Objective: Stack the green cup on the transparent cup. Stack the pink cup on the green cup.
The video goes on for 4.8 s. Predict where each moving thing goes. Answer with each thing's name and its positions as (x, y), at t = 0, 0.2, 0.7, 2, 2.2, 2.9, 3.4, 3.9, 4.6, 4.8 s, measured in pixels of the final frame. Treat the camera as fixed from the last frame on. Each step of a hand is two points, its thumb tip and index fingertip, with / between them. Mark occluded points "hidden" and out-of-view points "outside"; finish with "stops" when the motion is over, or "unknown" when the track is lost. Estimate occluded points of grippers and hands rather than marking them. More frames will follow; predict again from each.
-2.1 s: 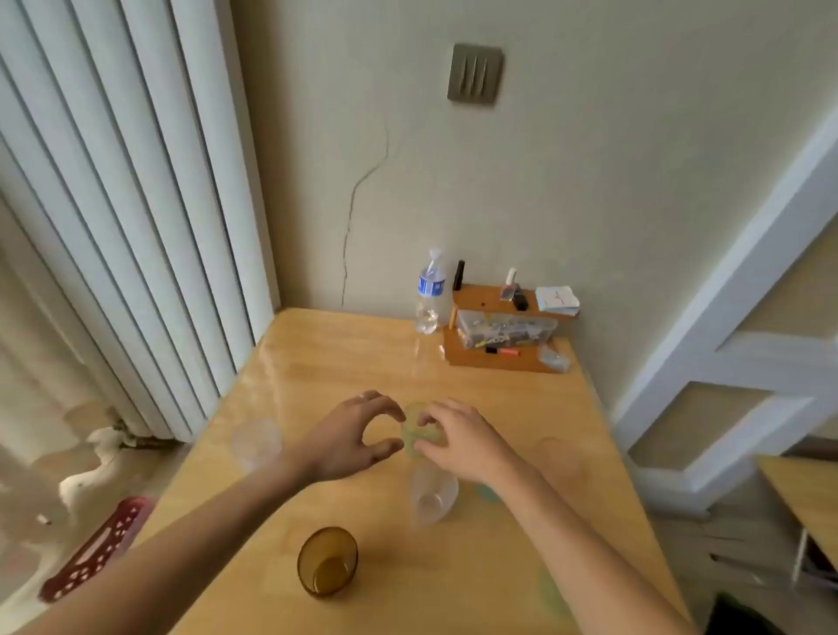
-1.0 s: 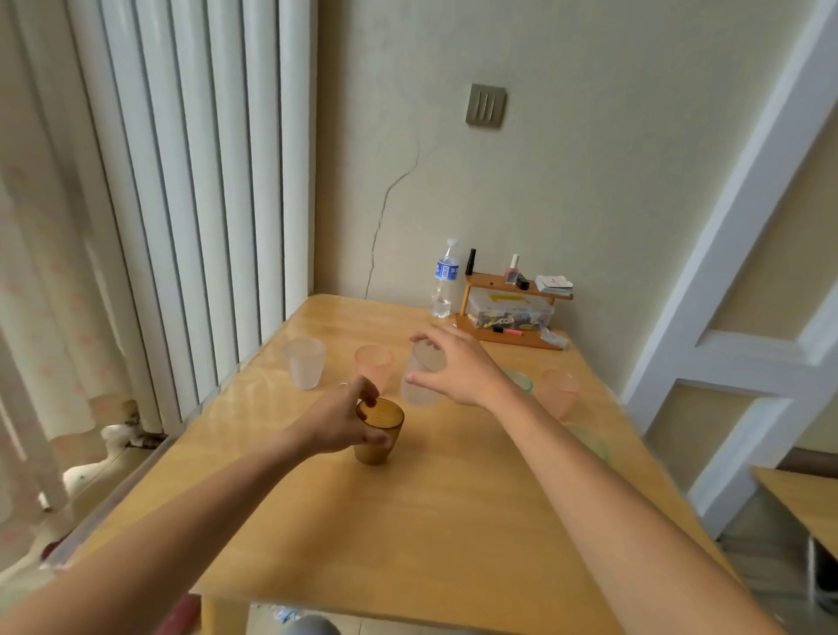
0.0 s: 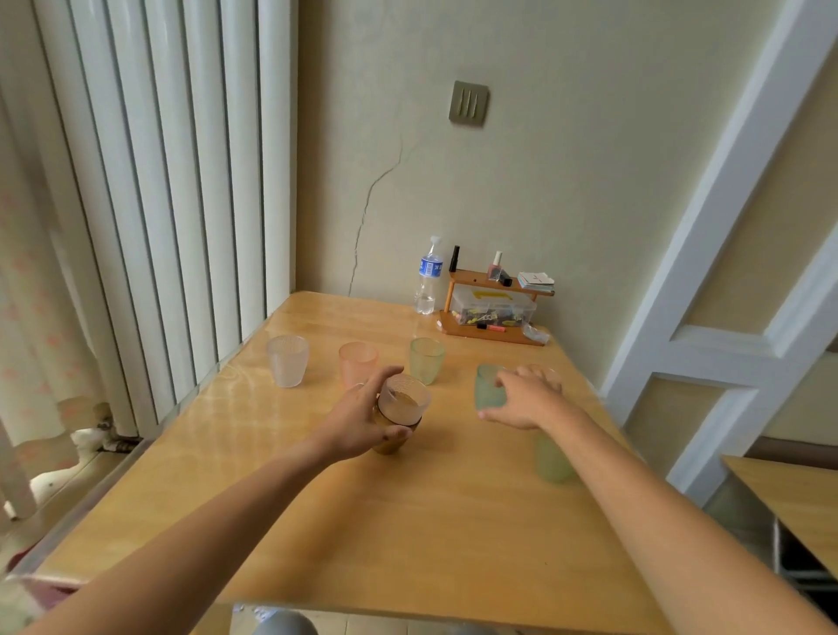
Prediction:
brown cup: (392, 435) (405, 438) (411, 441) (407, 441) (409, 440) stops
transparent frosted cup: (401, 405) (413, 407) (419, 414) (408, 415) (408, 414) (408, 412) (412, 407) (408, 415) hidden hidden
light green cup: (554, 458) (558, 454) (450, 373) (412, 388) (413, 388) (414, 384) (420, 380) (413, 390) stops
teal green cup: (490, 389) (490, 389) (490, 389) (490, 389) (490, 389) (483, 374) (433, 336) (417, 360) stops
left hand: (412, 433)/(403, 368) (423, 436)/(413, 372) (437, 428)/(416, 376) (429, 416)/(410, 371) (429, 417)/(412, 375) (429, 414)/(408, 372) (436, 409)/(412, 374) (433, 404)/(407, 357) (439, 380)/(410, 351) (439, 381)/(408, 350)
right hand: (478, 412)/(497, 379) (520, 448)/(547, 412) (430, 376)/(448, 340) (434, 351)/(445, 349) (477, 364)/(493, 353) (468, 367)/(495, 353) (427, 326)/(434, 305) (402, 362)/(412, 332) (506, 367)/(535, 349) (512, 381)/(548, 365)

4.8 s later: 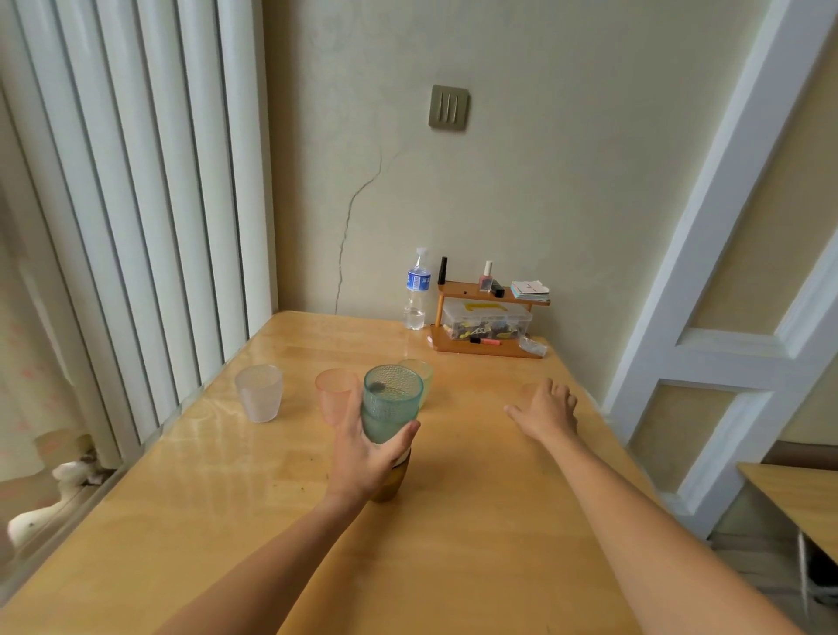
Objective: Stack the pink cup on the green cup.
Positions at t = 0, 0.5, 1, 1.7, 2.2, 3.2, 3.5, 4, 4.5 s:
teal green cup: (392, 401) (387, 407) (374, 415) (366, 425) (357, 411) (377, 421) (383, 428) (373, 422) (377, 405)
pink cup: (540, 411) (480, 378) (409, 335) (382, 383) (382, 372) (392, 378) (395, 389) (386, 381) (389, 373)
transparent frosted cup: (259, 393) (259, 393) (259, 393) (259, 393) (259, 393) (384, 299) (400, 349) (396, 345) (397, 341)
left hand: (419, 417)/(385, 380) (419, 421)/(386, 385) (416, 435)/(389, 387) (406, 448)/(391, 403) (301, 402)/(284, 363) (401, 305)/(376, 253) (418, 361)/(400, 314) (360, 338)/(356, 304) (362, 401)/(328, 356)
right hand: (507, 404)/(545, 385) (463, 367)/(488, 353) (396, 324)/(418, 298) (363, 407)/(407, 350) (362, 407)/(396, 376) (364, 410)/(404, 371) (364, 408)/(407, 367) (364, 407)/(402, 372) (368, 404)/(398, 382)

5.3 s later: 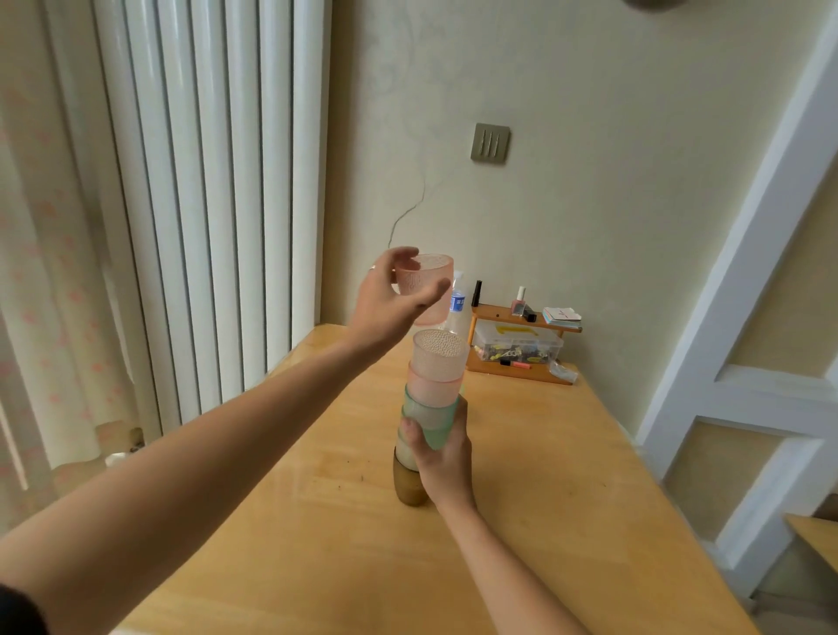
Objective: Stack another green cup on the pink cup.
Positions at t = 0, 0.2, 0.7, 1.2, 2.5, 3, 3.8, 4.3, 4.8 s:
brown cup: (411, 482) (411, 482) (411, 482) (411, 482) (411, 482) (411, 482) (414, 485) (420, 435) (424, 413)
transparent frosted cup: (411, 453) (411, 453) (410, 453) (421, 440) (420, 452) (416, 455) (419, 459) (425, 409) (427, 387)
light green cup: (424, 433) (425, 433) (429, 435) (425, 421) (426, 434) (421, 436) (422, 441) (429, 394) (430, 374)
teal green cup: (429, 412) (430, 412) (435, 418) (430, 401) (431, 413) (425, 414) (425, 419) (433, 374) (434, 356)
pink cup: (433, 388) (434, 387) (439, 392) (436, 378) (437, 389) (431, 390) (430, 392) (438, 352) (439, 336)
transparent frosted cup: (437, 359) (439, 361) (439, 368) (436, 350) (438, 361) (432, 366) (435, 365) (443, 327) (443, 312)
pink cup: (424, 288) (445, 314) (440, 338) (435, 325) (441, 334) (435, 338) (440, 336) (448, 308) (449, 297)
light green cup: hidden hidden hidden (453, 400) (485, 270) (442, 308) (447, 306) (454, 286) (455, 276)
left hand: (443, 282)/(416, 254) (467, 313)/(444, 278) (460, 348)/(432, 304) (452, 328)/(437, 310) (456, 348)/(444, 322) (453, 348)/(445, 323) (426, 481)/(426, 422) (427, 427)/(427, 380) (436, 406)/(428, 369)
right hand: (405, 420)/(433, 397) (406, 420)/(435, 392) (407, 420)/(435, 391) (466, 412)/(464, 396) (478, 269)/(505, 239) (433, 308)/(453, 273) (417, 379)/(445, 336) (427, 341)/(449, 307) (429, 323)/(451, 296)

